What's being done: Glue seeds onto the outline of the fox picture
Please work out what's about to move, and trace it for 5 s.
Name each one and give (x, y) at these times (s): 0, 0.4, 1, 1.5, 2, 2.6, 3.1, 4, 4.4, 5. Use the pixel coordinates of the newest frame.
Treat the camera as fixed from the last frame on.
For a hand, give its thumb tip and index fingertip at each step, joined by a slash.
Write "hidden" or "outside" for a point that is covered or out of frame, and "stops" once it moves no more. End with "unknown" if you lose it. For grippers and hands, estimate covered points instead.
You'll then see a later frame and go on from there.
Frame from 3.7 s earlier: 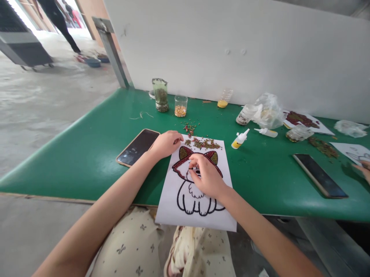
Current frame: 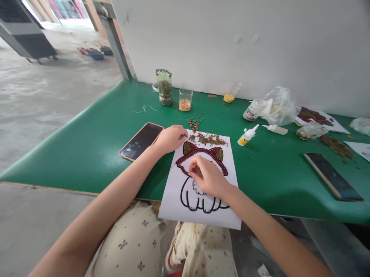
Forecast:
white glue bottle with yellow label: (247, 136) (247, 136) (252, 132) (208, 126) (200, 132) (191, 126) stops
left hand: (182, 136)/(186, 139) (182, 136)/(187, 139) (181, 135)/(186, 137) (184, 135)/(188, 135) (197, 144)/(201, 132) (191, 136)/(189, 125) stops
right hand: (193, 173)/(191, 170) (269, 139)/(294, 131) (242, 133)/(244, 133) (202, 131)/(206, 129) (194, 139)/(202, 131) (193, 172)/(191, 173) stops

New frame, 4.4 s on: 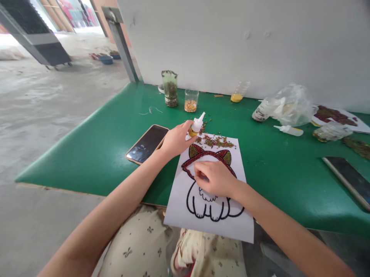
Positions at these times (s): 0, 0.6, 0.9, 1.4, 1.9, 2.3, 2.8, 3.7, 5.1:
white glue bottle with yellow label: (196, 126) (197, 127) (197, 127) (198, 128) (198, 129) (198, 129) (198, 129) (200, 128) (201, 146)
left hand: (195, 137)/(193, 127) (196, 138)/(194, 127) (196, 137)/(194, 127) (197, 138)/(195, 128) (197, 139)/(195, 129) (197, 139)/(195, 130) (197, 139)/(196, 130) (203, 139)/(201, 132) (209, 155)/(209, 141)
right hand: (200, 176)/(201, 177) (199, 176)/(201, 177) (196, 175)/(198, 175) (198, 173)/(201, 175) (197, 175)/(199, 177) (196, 176)/(198, 177) (196, 175)/(200, 177) (211, 150)/(213, 150) (201, 165)/(195, 133)

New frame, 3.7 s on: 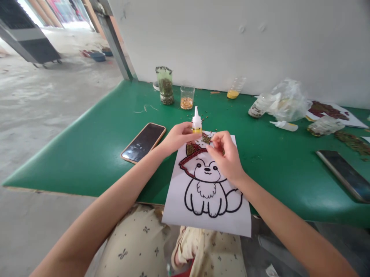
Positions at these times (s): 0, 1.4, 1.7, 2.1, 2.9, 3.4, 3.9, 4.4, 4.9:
white glue bottle with yellow label: (197, 125) (199, 144) (202, 145) (200, 148) stops
left hand: (200, 136)/(197, 129) (206, 152)/(206, 138) (212, 155)/(206, 142) (209, 157)/(204, 145) (209, 159)/(203, 149) (209, 159)/(204, 149) (208, 158)/(204, 151) (209, 158)/(204, 151) (208, 157)/(205, 148)
right hand: (208, 147)/(210, 147) (198, 163)/(192, 130) (195, 159)/(192, 139) (193, 161)/(193, 135) (192, 159)/(193, 144) stops

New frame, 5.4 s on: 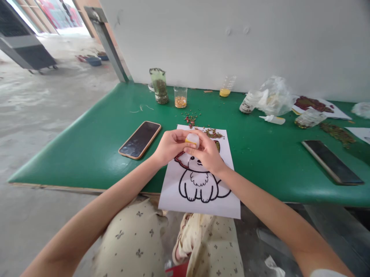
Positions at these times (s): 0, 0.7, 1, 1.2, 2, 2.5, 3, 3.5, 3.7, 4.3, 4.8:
white glue bottle with yellow label: (192, 141) (193, 140) (193, 139) (190, 136) (212, 117) (241, 118) stops
left hand: (198, 147)/(195, 140) (199, 146)/(196, 140) (200, 145)/(196, 139) (196, 140)/(193, 134) (186, 134)/(194, 135) (167, 126)/(172, 125) (174, 129)/(177, 129) (174, 128)/(176, 128) (174, 128)/(176, 128) (174, 128)/(176, 128) (176, 133)/(178, 133)
right hand: (184, 149)/(186, 134) (184, 148)/(186, 133) (184, 148)/(185, 131) (185, 145)/(187, 128) (204, 123)/(203, 120) (234, 124)/(239, 120) (245, 112)/(253, 105) (223, 132)/(210, 123) (221, 130)/(211, 120) (218, 129)/(210, 123) (204, 133)/(199, 131)

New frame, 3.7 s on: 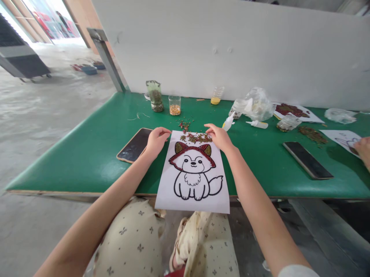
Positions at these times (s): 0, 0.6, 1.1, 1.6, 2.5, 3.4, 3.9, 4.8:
right hand: (212, 134)/(204, 126) (210, 134)/(203, 129) (196, 138)/(192, 136) (184, 165)/(183, 163) (184, 166)/(181, 160) (183, 165)/(180, 159) (183, 166)/(180, 160) (199, 137)/(198, 141)

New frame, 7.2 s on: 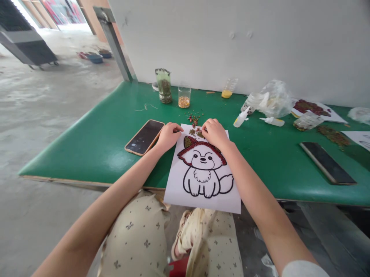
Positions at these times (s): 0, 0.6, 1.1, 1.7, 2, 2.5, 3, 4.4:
right hand: (204, 129)/(202, 132) (191, 156)/(191, 157) (190, 159)/(190, 162) (189, 159)/(190, 162) (190, 158)/(191, 162) (191, 158)/(192, 162) (191, 154)/(192, 158) (210, 132)/(203, 130)

